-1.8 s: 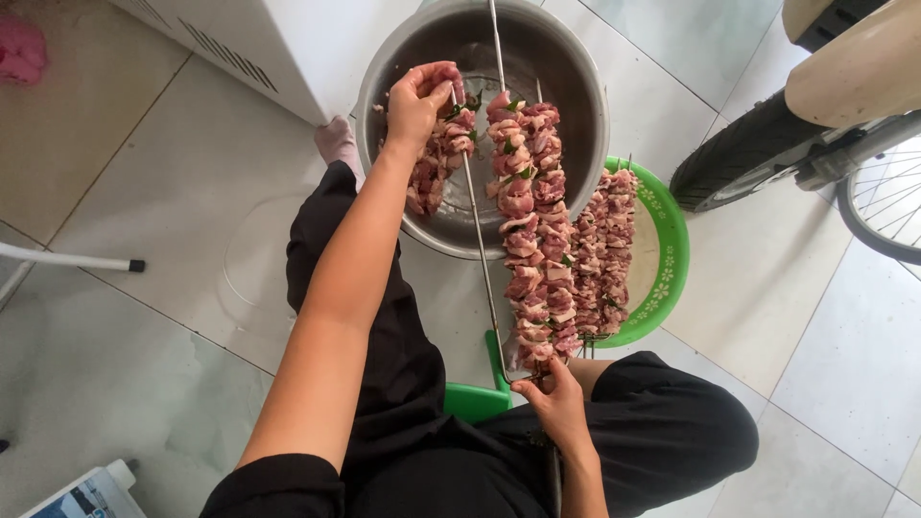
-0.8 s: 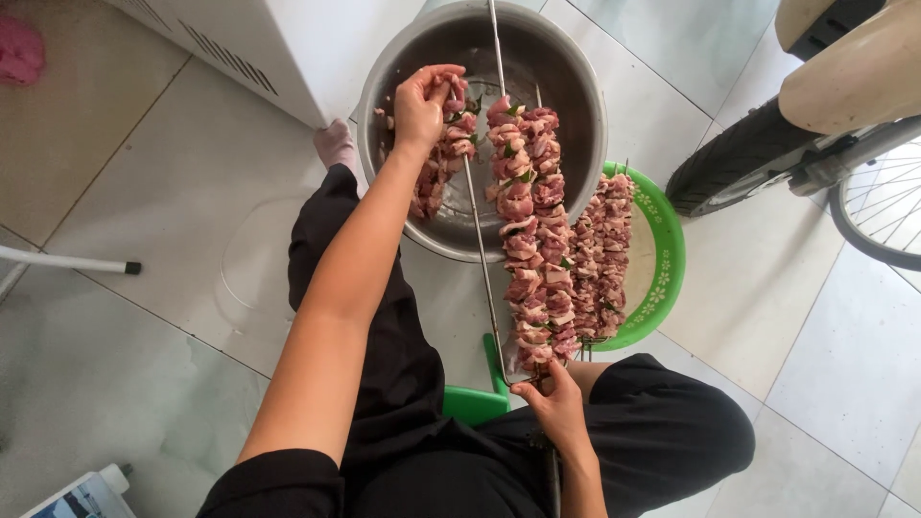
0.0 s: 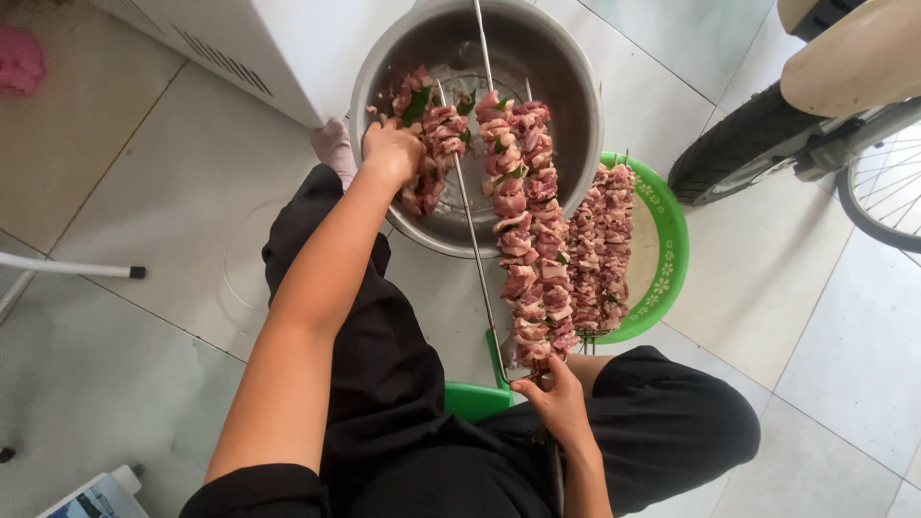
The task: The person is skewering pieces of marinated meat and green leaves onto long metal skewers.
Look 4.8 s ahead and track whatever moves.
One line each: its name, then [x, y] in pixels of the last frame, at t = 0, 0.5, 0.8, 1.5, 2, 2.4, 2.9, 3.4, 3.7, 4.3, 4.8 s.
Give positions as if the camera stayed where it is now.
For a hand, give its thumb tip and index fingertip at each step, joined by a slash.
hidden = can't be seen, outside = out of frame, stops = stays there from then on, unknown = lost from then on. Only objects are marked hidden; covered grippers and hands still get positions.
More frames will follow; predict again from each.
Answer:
piece of marinated meat: hidden hidden hidden hidden hidden hidden hidden [433, 79] [431, 80] [448, 93] [443, 83]
left hand: [413, 169]/[412, 156] [426, 78]/[433, 73] [435, 74]/[435, 62] [446, 92]/[459, 87] [435, 94]/[443, 90] [432, 100]/[445, 93] [426, 142]/[421, 131] [425, 93]/[422, 65] [437, 88]/[439, 76] [444, 88]/[456, 85] [443, 73]/[449, 75]

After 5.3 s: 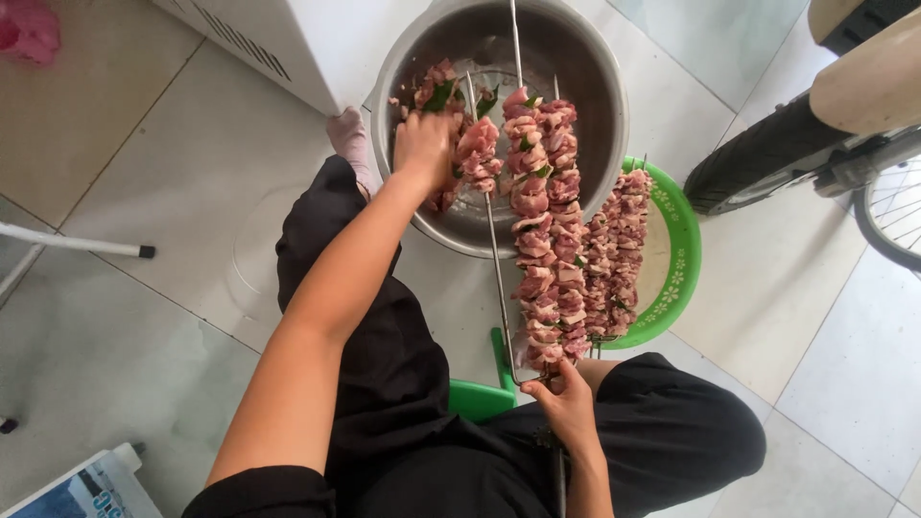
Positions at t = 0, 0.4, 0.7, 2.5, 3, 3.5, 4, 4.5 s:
three-pronged metal skewer loaded with meat: [537, 236] [535, 239] [533, 236] [526, 213] [537, 245] stops
green leaf: [439, 96] [449, 97] [455, 76] hidden hidden hidden hidden hidden
piece of marinated meat: hidden hidden hidden [415, 89] [467, 82] [464, 94] [467, 117] hidden
left hand: [447, 140]/[450, 124] [450, 112]/[443, 106] [449, 75]/[453, 65] [446, 53]/[454, 37] [461, 74]/[462, 59] [461, 77]/[466, 72] [471, 115]/[479, 115] [446, 114]/[443, 102]
right hand: [524, 382]/[535, 360] [521, 382]/[535, 362] [519, 379]/[534, 356] [501, 378]/[518, 361] [518, 380]/[536, 354] stops

